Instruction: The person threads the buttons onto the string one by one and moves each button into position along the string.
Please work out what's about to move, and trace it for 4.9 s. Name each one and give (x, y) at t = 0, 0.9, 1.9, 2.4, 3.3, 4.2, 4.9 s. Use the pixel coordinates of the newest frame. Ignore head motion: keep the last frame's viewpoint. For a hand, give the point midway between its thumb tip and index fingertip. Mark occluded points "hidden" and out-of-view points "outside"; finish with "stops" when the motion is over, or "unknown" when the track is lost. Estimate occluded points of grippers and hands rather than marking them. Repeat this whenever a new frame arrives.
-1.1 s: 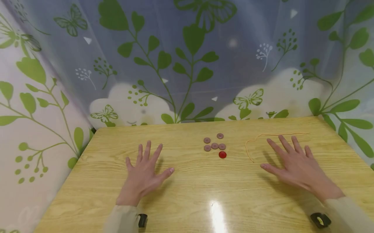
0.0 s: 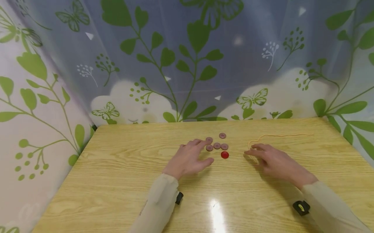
red button: (225, 155) (225, 155) (224, 155) (220, 155) (214, 150) (214, 151) (220, 153)
yellow string: (271, 136) (271, 136) (270, 135) (272, 139) (272, 141) (270, 144) (268, 151)
left hand: (211, 148) (224, 153) (223, 155) (219, 155) (214, 150) (214, 150) (219, 152)
right hand: (250, 155) (246, 160) (246, 157) (244, 153) (235, 150) (228, 150) (224, 153)

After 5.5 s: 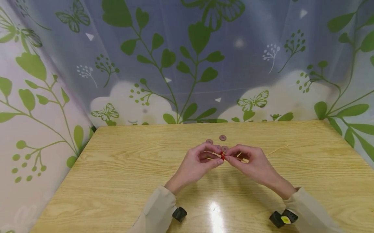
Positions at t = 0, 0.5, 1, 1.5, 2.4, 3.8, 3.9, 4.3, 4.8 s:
red button: (223, 155) (223, 157) (221, 157) (222, 158) (227, 159) (238, 158) (239, 158) (241, 158) (245, 158)
yellow string: (268, 154) (268, 154) (268, 155) (267, 155) (266, 156) (248, 162) (248, 162) (246, 159) (240, 156)
left hand: (221, 155) (220, 156) (218, 156) (219, 157) (210, 155) (199, 149) (198, 149) (194, 148) (191, 147)
right hand: (224, 156) (224, 156) (222, 155) (221, 157) (224, 157) (234, 156) (235, 156) (238, 156) (240, 156)

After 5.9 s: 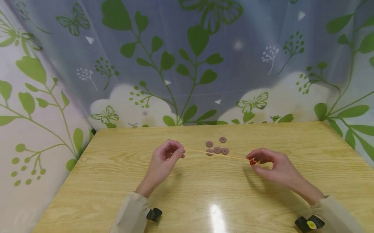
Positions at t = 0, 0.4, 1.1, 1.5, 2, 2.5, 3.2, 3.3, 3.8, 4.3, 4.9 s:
red button: (252, 162) (256, 162) (259, 164) (263, 165) (267, 166) (269, 167) (272, 169) stops
yellow string: (234, 157) (232, 157) (229, 157) (227, 157) (225, 157) (222, 157) (220, 157) (219, 157) (220, 169) (223, 173) (223, 173)
left hand: (184, 148) (182, 148) (179, 147) (176, 147) (173, 146) (170, 146) (167, 145) (167, 145) (172, 148) (186, 155) (196, 158)
right hand: (247, 159) (250, 160) (254, 162) (257, 163) (261, 164) (263, 166) (267, 168) (266, 168) (265, 169) (263, 170) (249, 162)

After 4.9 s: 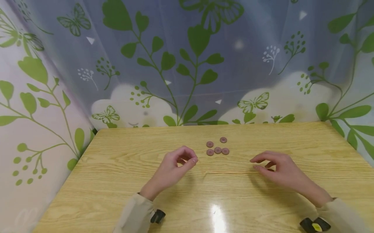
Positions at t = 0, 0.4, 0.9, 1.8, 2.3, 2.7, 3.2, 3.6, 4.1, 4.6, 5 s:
yellow string: (223, 173) (223, 173) (219, 173) (224, 177) (227, 180) (231, 180) (234, 183) (238, 186) (242, 187) (247, 188) (251, 188)
left hand: (197, 158) (199, 158) (201, 158) (203, 159) (204, 158) (207, 158) (209, 156) (209, 152) (211, 149) (211, 150) (211, 152)
right hand: (250, 162) (231, 163) (215, 162) (208, 159) (211, 159) (214, 158) (219, 157) (225, 156) (230, 155) (235, 153) (236, 152)

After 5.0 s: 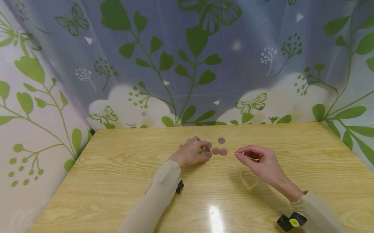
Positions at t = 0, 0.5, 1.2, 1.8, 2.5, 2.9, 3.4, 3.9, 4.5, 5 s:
mauve button: (208, 154) (208, 154) (205, 146) (205, 146) (206, 149) (209, 152) (211, 155) (214, 157) stops
left hand: (209, 153) (208, 154) (207, 148) (204, 146) (207, 149) (209, 151) (212, 155) (213, 157) stops
right hand: (234, 153) (234, 153) (234, 153) (234, 153) (232, 153) (230, 154) (227, 156) (223, 157) (222, 159) (221, 160)

